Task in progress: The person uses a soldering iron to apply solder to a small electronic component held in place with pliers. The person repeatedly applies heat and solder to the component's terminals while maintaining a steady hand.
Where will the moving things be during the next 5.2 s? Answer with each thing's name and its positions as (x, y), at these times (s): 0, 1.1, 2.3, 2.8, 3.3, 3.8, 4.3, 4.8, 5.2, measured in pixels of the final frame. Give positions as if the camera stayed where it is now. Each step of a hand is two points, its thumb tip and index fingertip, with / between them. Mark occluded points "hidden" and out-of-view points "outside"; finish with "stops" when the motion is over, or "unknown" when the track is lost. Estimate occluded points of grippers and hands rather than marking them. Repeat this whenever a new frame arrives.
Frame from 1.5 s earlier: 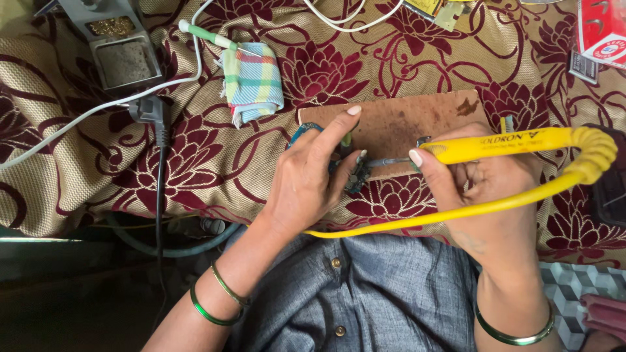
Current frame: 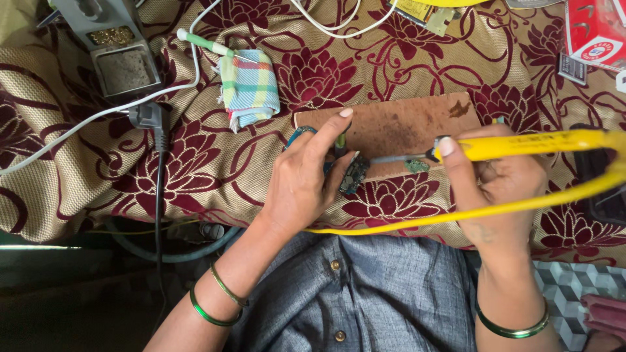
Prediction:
yellow soldering iron: (494, 147) (467, 110) (477, 126) (456, 117) (436, 102) (437, 102) (453, 94) (456, 99) (460, 109)
left hand: (350, 156)/(343, 111) (350, 157)/(338, 108) (353, 156)/(337, 106) (350, 154)/(327, 100) (352, 151)/(328, 100) (353, 152)/(328, 102) (354, 154)/(336, 103) (355, 157)/(336, 105) (354, 156)/(336, 108)
right hand: (449, 141)/(455, 149) (411, 135)/(417, 131) (425, 137)/(434, 139) (406, 131)/(425, 141) (393, 124)/(409, 125) (396, 129)/(418, 131) (402, 112)/(416, 121) (401, 113)/(423, 130) (410, 116)/(427, 132)

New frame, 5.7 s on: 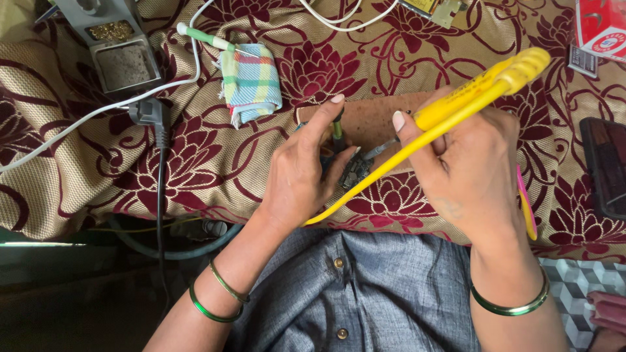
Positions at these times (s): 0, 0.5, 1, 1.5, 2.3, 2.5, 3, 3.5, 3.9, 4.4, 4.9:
yellow soldering iron: (450, 107) (448, 109) (439, 108) (449, 147) (480, 176) (496, 150) (483, 142) (467, 127) (448, 100) (413, 74) (413, 82)
right hand: (401, 116)/(418, 133) (397, 117)/(417, 136) (391, 124)/(413, 129) (402, 162)/(408, 150) (428, 175)/(436, 160) (463, 147)/(466, 144) (459, 134)/(461, 138) (431, 125)/(439, 127) (399, 115)/(416, 121) (382, 105)/(408, 106) (386, 114)/(409, 109)

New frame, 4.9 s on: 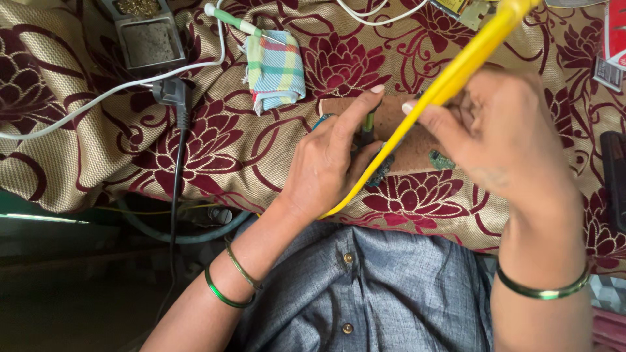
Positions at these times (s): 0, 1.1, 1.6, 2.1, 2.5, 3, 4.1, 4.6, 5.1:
yellow soldering iron: (452, 81) (616, 135) (605, 149) (604, 140) (598, 150) (613, 149) (517, 143) (486, 86) (470, 76)
right hand: (421, 112)/(444, 108) (596, 120)/(584, 136) (583, 132)/(572, 154) (584, 124)/(577, 138) (582, 135)/(577, 150) outside/(609, 162) (482, 143)/(483, 145) (433, 116)/(443, 108) (416, 92)/(442, 107)

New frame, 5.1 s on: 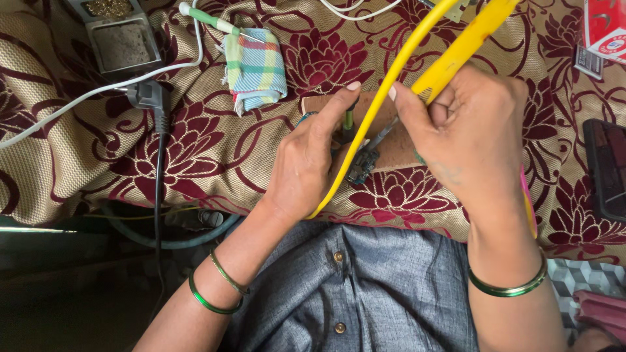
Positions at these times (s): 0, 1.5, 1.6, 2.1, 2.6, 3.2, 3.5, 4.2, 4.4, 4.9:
yellow soldering iron: (445, 68) (459, 76) (459, 77) (459, 78) (461, 81) (461, 90) (466, 83) (454, 92) (444, 90) (457, 73)
right hand: (392, 86)/(419, 101) (411, 86)/(434, 105) (417, 94)/(437, 111) (417, 94)/(436, 112) (411, 90)/(434, 118) (412, 96)/(427, 114) (415, 88)/(441, 124) (403, 102)/(423, 120) (395, 113)/(414, 120) (409, 85)/(422, 102)

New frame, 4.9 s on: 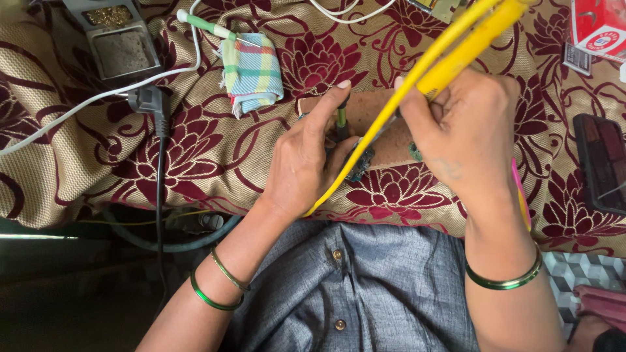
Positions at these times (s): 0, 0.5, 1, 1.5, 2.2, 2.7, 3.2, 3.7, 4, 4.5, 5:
yellow soldering iron: (446, 70) (452, 76) (453, 78) (450, 80) (454, 81) (448, 82) (448, 86) (455, 84) (462, 80) (461, 83) (456, 86)
right hand: (401, 82)/(414, 99) (399, 77)/(421, 106) (404, 86)/(424, 114) (400, 89)/(419, 109) (403, 90)/(425, 120) (396, 86)/(420, 117) (396, 92)/(413, 116) (409, 93)/(425, 119) (409, 85)/(436, 120) (410, 91)/(432, 124) (407, 93)/(425, 115)

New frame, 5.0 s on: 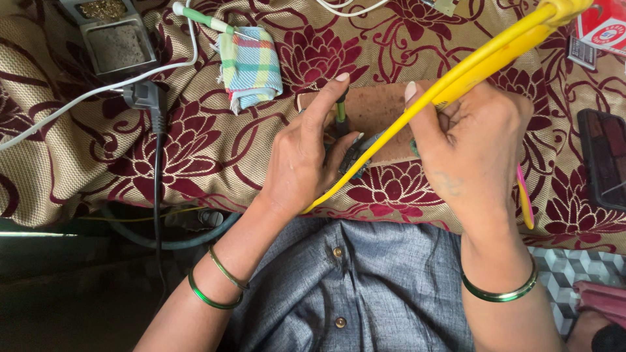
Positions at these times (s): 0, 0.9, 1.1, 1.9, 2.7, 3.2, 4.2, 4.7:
right hand: (411, 88)/(429, 111) (411, 88)/(429, 110) (400, 92)/(417, 114) (411, 91)/(422, 98) (408, 84)/(424, 107) (412, 87)/(427, 106) (416, 94)/(429, 105) (416, 92)/(425, 99)

